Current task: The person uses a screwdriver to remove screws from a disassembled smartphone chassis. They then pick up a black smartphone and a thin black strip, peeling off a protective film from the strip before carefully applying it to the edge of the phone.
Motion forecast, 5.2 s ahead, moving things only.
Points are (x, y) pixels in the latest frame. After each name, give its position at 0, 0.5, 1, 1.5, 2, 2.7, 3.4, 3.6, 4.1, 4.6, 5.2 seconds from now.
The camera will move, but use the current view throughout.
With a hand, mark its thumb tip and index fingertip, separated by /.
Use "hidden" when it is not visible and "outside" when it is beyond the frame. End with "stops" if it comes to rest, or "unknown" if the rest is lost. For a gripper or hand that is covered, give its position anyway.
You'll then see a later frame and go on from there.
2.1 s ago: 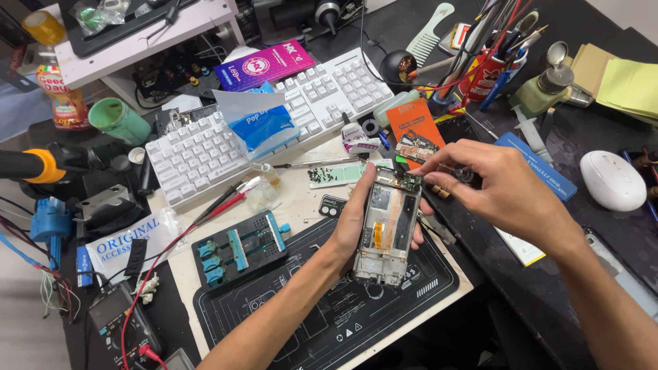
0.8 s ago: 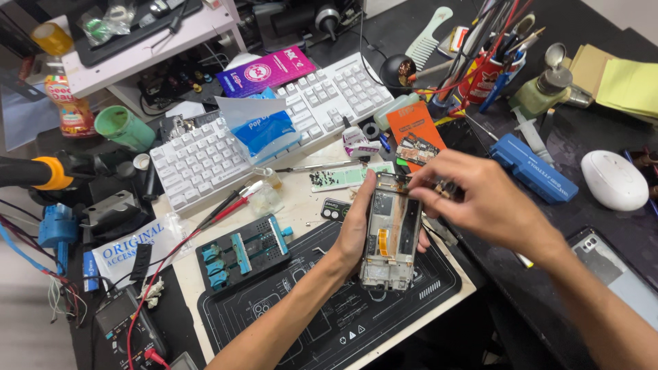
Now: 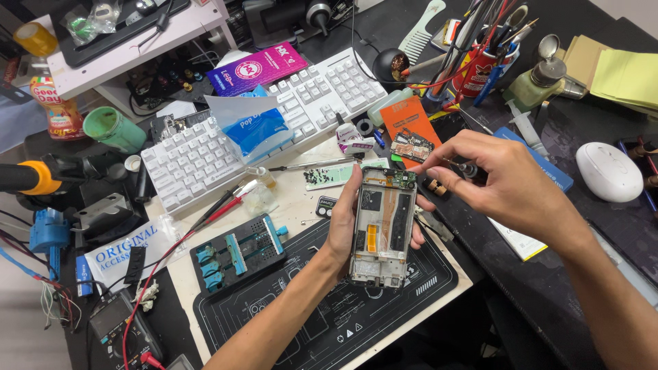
black smartphone with open back: (382, 227) (389, 233) (413, 165) (357, 190) (325, 199) (321, 203) (297, 205) (285, 213) (262, 267) (260, 284) (259, 285)
precision screwdriver: (460, 168) (446, 175) (507, 137) (450, 191) (447, 198) (428, 221) stops
thin metal pry blade with black handle: (327, 208) (327, 208) (327, 208) (327, 208) (327, 208) (327, 208) (327, 208) (327, 208) (327, 208) (337, 229) (326, 224)
left hand: (354, 164)/(420, 176) (372, 170)/(434, 196) (338, 151)/(395, 154) (312, 134)/(339, 132) (310, 136)/(340, 137) (298, 132)/(333, 137) (264, 130)/(307, 132) (248, 140)/(291, 139) (213, 224)/(251, 209) (224, 246)/(257, 233) (221, 249)/(255, 235)
right hand: (432, 175)/(426, 165) (415, 189)/(412, 169) (465, 137)/(458, 133) (416, 208)/(412, 188) (429, 171)/(430, 147) (422, 171)/(423, 147) (405, 192)/(423, 192) (406, 193)/(422, 195) (420, 191)/(416, 180) (349, 238)/(358, 208) (333, 228)/(334, 207)

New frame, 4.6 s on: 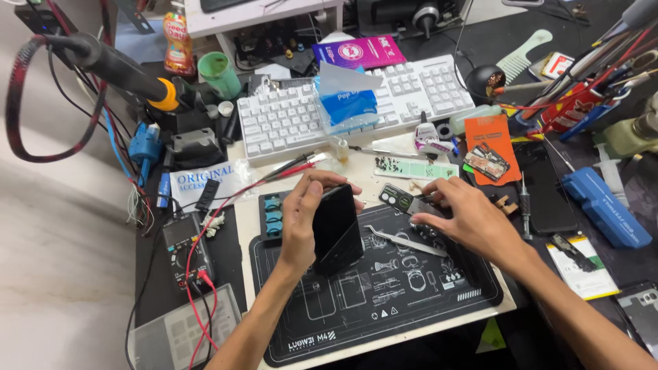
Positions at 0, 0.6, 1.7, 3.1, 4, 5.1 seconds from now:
black smartphone with open back: (336, 229) (333, 230) (334, 231) (340, 243) (343, 246) (347, 251)
thin metal pry blade with black handle: (411, 205) (409, 194) (443, 200) (390, 198) (398, 188) (402, 197)
left hand: (317, 185)/(342, 184) (312, 187)/(339, 186) (317, 192)/(341, 188) (332, 195)/(371, 188) (332, 201)/(372, 191) (338, 204)/(383, 203)
right hand: (413, 221)/(428, 195) (405, 204)/(410, 186) (438, 218)/(436, 207) (411, 203)/(417, 206) (415, 199)/(414, 190) (393, 205)/(400, 204)

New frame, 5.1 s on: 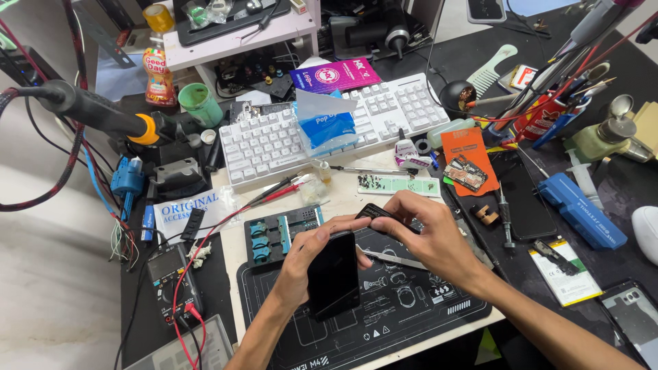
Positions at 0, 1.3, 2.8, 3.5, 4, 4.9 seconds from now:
black smartphone with open back: (333, 275) (330, 273) (328, 273) stops
thin metal pry blade with black handle: (385, 217) (382, 228) (380, 220) (377, 216) (376, 205) (368, 211)
left hand: (321, 229)/(366, 224) (317, 226)/(361, 220) (305, 221)/(356, 214) (295, 208)/(348, 202) (292, 210)/(342, 197) (303, 215)/(352, 207)
right hand: (376, 226)/(384, 224) (387, 229)/(378, 223) (380, 227)/(380, 224) (394, 206)/(380, 215) (383, 221)/(387, 222) (377, 235)/(376, 235)

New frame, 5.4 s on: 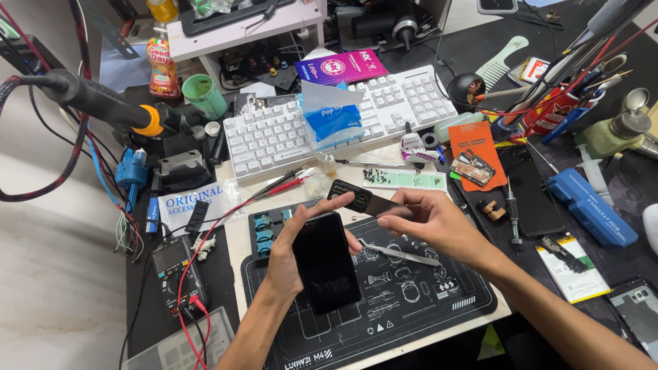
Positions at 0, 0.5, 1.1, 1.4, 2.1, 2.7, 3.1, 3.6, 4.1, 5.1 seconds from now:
black smartphone with open back: (326, 263) (325, 264) (328, 266) (327, 265) (312, 247) (311, 248) (314, 248) (330, 261) (320, 258) (318, 255)
thin metal pry blade with black handle: (368, 201) (368, 201) (375, 199) (374, 199) (340, 176) (340, 178) (346, 183) (374, 206) (364, 204) (360, 201)
curved metal tweezers: (402, 255) (402, 255) (402, 255) (402, 255) (402, 255) (390, 248) (416, 222) hidden hidden hidden
left hand: (299, 207)/(352, 198) (298, 207)/(352, 196) (302, 207)/(356, 199) (299, 208)/(355, 199) (271, 190)/(321, 175) (271, 192)/(321, 178) (280, 194)/(328, 181) (320, 218)/(362, 205) (302, 214)/(348, 202) (298, 212)/(346, 199)
right hand: (386, 225)/(392, 225) (387, 222)/(379, 213) (393, 215)/(381, 201) (393, 215)/(382, 205) (391, 243)/(390, 231) (399, 258)/(402, 245) (411, 221)/(419, 209) (391, 216)/(382, 195) (395, 226)/(386, 208) (393, 216)/(392, 213)

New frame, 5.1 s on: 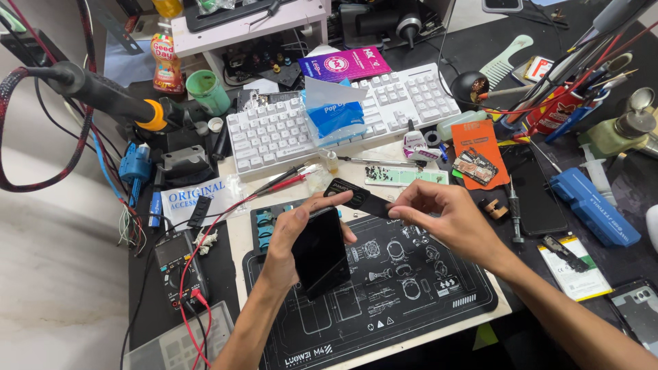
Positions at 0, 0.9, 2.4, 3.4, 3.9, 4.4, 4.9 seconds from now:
thin metal pry blade with black handle: (363, 199) (362, 203) (356, 190) (358, 193) (404, 179) (388, 209) (391, 216)
left hand: (301, 209)/(349, 196) (288, 202)/(347, 195) (289, 200)/(339, 187) (313, 225)/(346, 197) (296, 207)/(322, 187) (297, 207)/(323, 202) (303, 213)/(324, 205)
right hand: (396, 214)/(395, 212) (402, 227)/(406, 225) (400, 211)/(397, 211) (410, 205)/(420, 203) (388, 208)/(382, 201) (349, 211)/(350, 203) (349, 217)/(351, 207)

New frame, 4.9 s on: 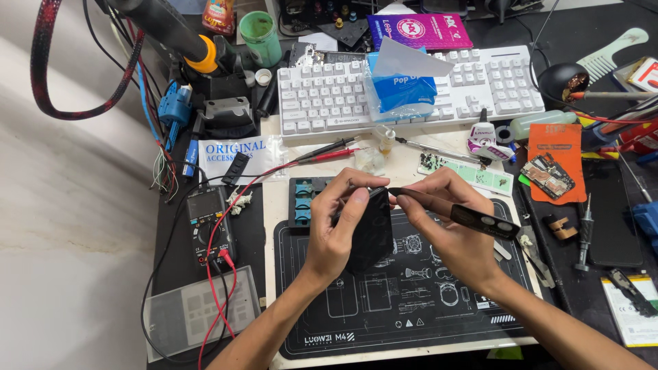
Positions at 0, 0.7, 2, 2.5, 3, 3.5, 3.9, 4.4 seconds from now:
thin metal pry blade with black handle: (454, 212) (459, 219) (442, 230) (446, 218) (447, 216) (443, 227) stops
right hand: (406, 204)/(410, 194) (408, 206)/(410, 195) (391, 217)/(392, 208) (393, 205)/(394, 192) (394, 206)/(395, 194) (392, 211)/(392, 201) stops

